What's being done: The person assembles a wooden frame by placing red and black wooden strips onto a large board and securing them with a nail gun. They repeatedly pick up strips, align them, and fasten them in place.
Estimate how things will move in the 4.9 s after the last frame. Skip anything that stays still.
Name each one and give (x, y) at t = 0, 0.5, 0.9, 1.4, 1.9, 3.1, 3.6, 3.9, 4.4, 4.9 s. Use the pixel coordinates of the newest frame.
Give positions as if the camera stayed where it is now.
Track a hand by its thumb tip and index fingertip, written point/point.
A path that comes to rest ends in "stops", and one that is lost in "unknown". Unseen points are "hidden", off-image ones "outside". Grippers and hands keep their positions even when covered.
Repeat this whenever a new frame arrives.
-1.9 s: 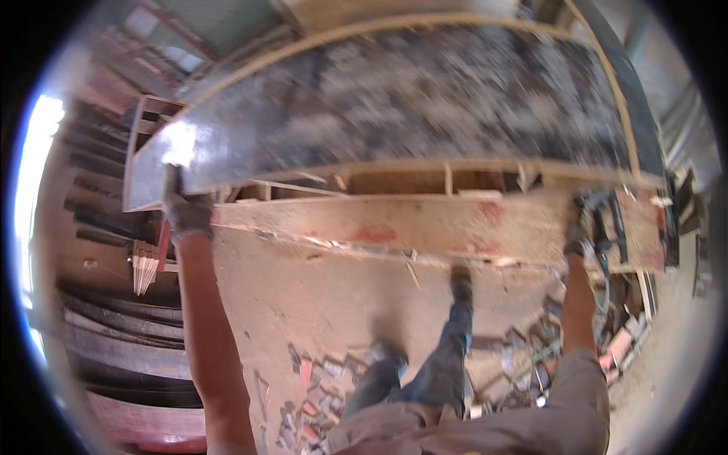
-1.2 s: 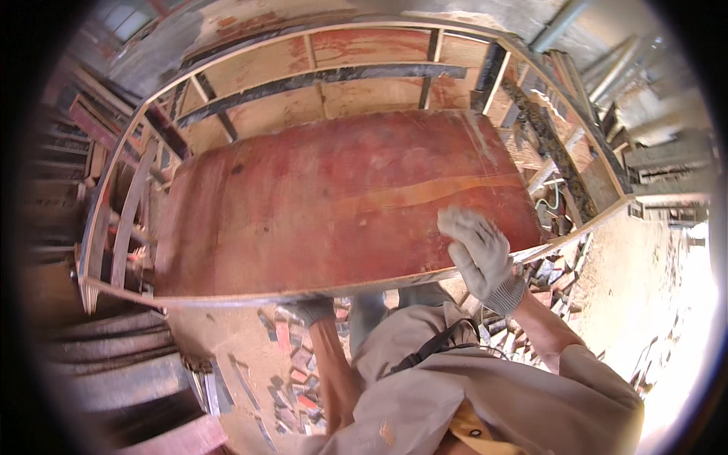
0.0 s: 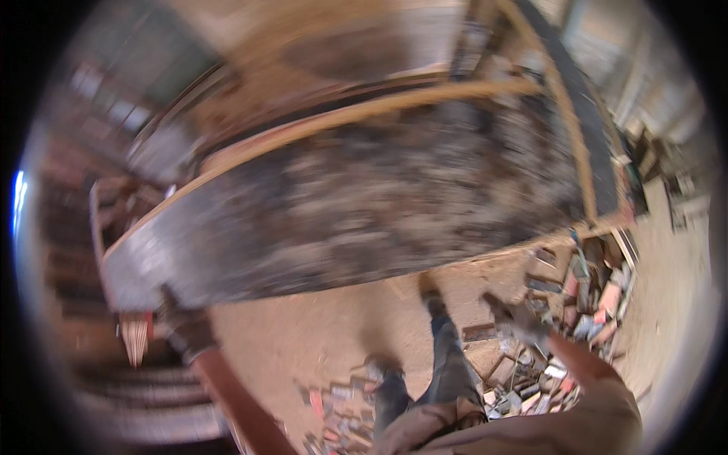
large wooden frame with red and black panels: (364, 199) (321, 291) (335, 288) (332, 290) (320, 211) (306, 343) (254, 409) outside outside outside
claw hammer with wooden handle: (474, 217) (336, 235) (322, 246) (319, 278) (547, 206) hidden hidden hidden hidden hidden
left hand: (161, 288)/(175, 273) (262, 393)/(274, 373) (288, 388)/(298, 368) (262, 394)/(278, 378) (189, 289)/(186, 275) (326, 417)/(333, 393) outside/(316, 445) outside outside outside
right hand: (492, 315)/(489, 300) (292, 324)/(320, 327) (294, 286)/(321, 288) (300, 348)/(328, 349) (500, 352)/(504, 351) (320, 258)/(345, 244) (244, 325)/(255, 302) (188, 405)/(188, 385) outside outside

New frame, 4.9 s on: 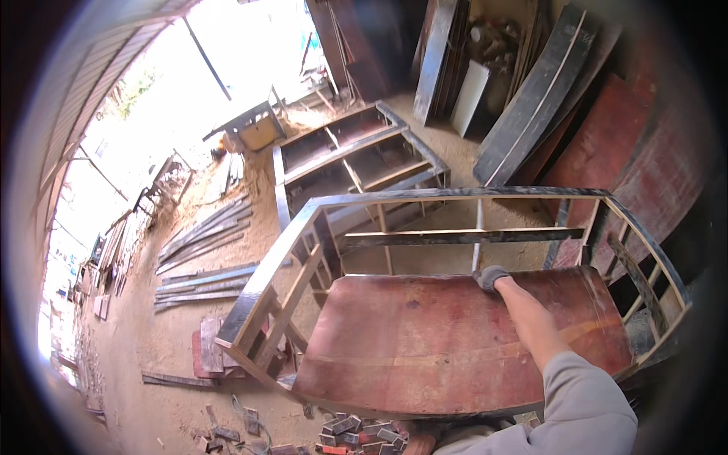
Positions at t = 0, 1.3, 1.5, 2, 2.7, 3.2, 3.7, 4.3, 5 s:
large wooden frame with red and black panels: (455, 313) (410, 263) stops
left hand: (369, 399)/(392, 382) (400, 287)/(402, 292) (448, 349)/(444, 350) (594, 407)/(594, 404) unknown
right hand: (471, 272)/(478, 269) (521, 333)/(521, 337) (544, 442)/(543, 443) (558, 434)/(556, 433) outside unknown

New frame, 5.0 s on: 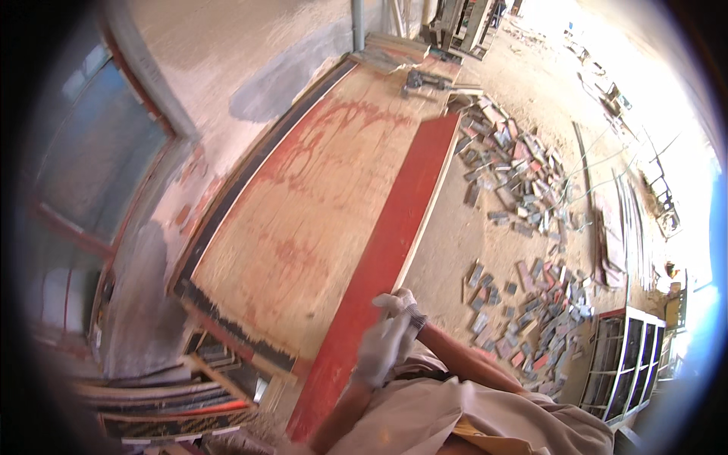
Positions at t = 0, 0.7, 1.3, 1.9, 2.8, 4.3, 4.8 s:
long red plank: (381, 267) (380, 208) (389, 222) hidden hidden (406, 180) (406, 180)
wide mottled black wooden strip: hidden hidden hidden hidden outside (438, 159) (388, 123)
black wooden strip with reddish end: hidden hidden hidden hidden outside (317, 239) (320, 242)
left hand: (401, 317)/(409, 322) (348, 258)/(352, 256) (384, 255)/(380, 261) outside outside (356, 246)/(333, 261) (421, 135)/(395, 142)
right hand: (378, 297)/(374, 301) (403, 179)/(402, 182) (412, 184)/(421, 193) outside outside (466, 175)/(466, 181) (416, 93)/(418, 91)

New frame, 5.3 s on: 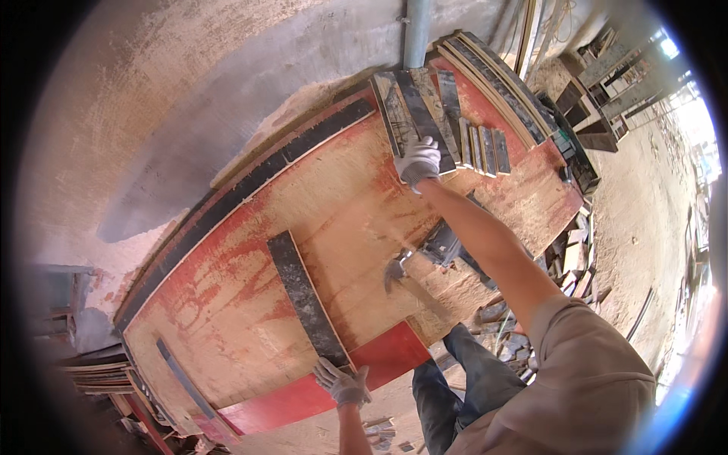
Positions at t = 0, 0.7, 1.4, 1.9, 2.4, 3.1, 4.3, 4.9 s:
claw hammer with wooden handle: (407, 282) (407, 282) (381, 235) (385, 253) (385, 253) hidden hidden hidden
gray pneumatic nail gun: (453, 239) (453, 239) (453, 239) (470, 226) (411, 306) (389, 317) (369, 347) (370, 353)
wide mottled black wooden strip: (307, 301) (306, 317) (320, 308) outside (447, 406) (425, 355) (411, 345) (412, 347)
short black wooden strip: (423, 119) (348, 359) (259, 369) stops
short mottled gray wooden strip: (398, 117) (341, 367) (237, 375) stops
left hand: (367, 370)/(318, 361) (347, 355)/(332, 334) (380, 371)/(345, 369) outside/(435, 454) (448, 406)/(452, 395) (426, 351)/(421, 347) (412, 342)/(406, 337) (412, 346)/(406, 339)
right hand: (399, 161)/(416, 133) (399, 363)/(379, 329) (391, 239)/(401, 210) (473, 241)/(474, 235) (419, 313)/(423, 309) (388, 323)/(373, 316) (381, 340)/(373, 340) (381, 350)/(374, 343)

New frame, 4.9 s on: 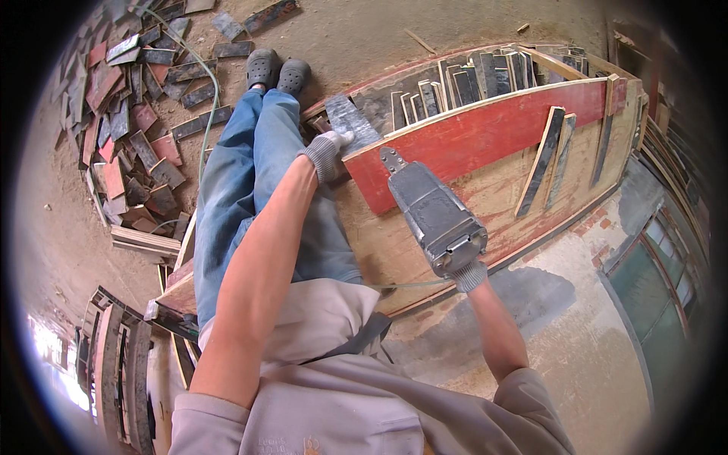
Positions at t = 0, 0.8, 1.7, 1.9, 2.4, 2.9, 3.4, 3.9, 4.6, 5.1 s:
gray pneumatic nail gun: (436, 216) (434, 214) (436, 213) (434, 220) (429, 217) (425, 217) (412, 226) (415, 228) (345, 243) (328, 235)
left hand: (354, 132)/(359, 139) (354, 132)/(355, 139) (355, 133)/(358, 141) (355, 135)/(359, 141) (356, 133)/(359, 139) (354, 134)/(358, 140) (353, 135)/(358, 140) (351, 136)/(358, 141) (322, 144)/(324, 135) (323, 145)/(328, 136)
right hand: (429, 241)/(425, 218) (426, 244)/(422, 215) (426, 249)/(426, 215) (418, 251)/(424, 217) (409, 256)/(418, 220) (410, 253)/(417, 220) (405, 256)/(405, 227) (404, 253)/(405, 228) (305, 225)/(296, 223) (294, 225)/(295, 213)

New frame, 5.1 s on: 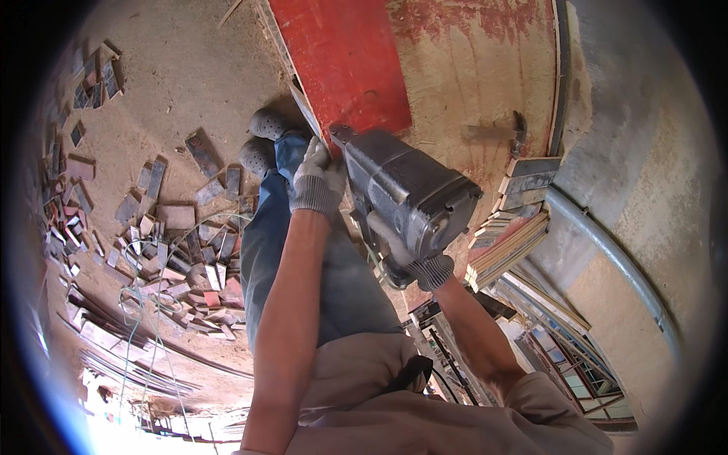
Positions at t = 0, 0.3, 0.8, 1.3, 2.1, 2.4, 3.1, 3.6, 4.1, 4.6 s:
gray pneumatic nail gun: (404, 191) (406, 200) (404, 202) (368, 207) (155, 230) (84, 230) (140, 214) (183, 145) (257, 134) (249, 113)
short black wooden strip: outside outside outside outside (478, 78) (422, 81) (427, 101) (424, 96) (429, 105) (429, 103)
left hand: (322, 146)/(317, 132) (324, 150)/(325, 135) (260, 189)/(263, 181) outside (389, 80)/(392, 93) (347, 87)/(361, 73) (355, 90)/(369, 139) (355, 87)/(369, 131) (353, 94)/(366, 138) (355, 93)/(365, 139)
right hand: (376, 223)/(372, 208) (381, 227)/(374, 223) (375, 238)/(376, 230) (352, 227)/(351, 208) (120, 210)/(133, 221) (66, 207)/(69, 210) (116, 192)/(131, 212) (156, 132)/(173, 151) (234, 137)/(247, 155) (238, 113)/(247, 128)

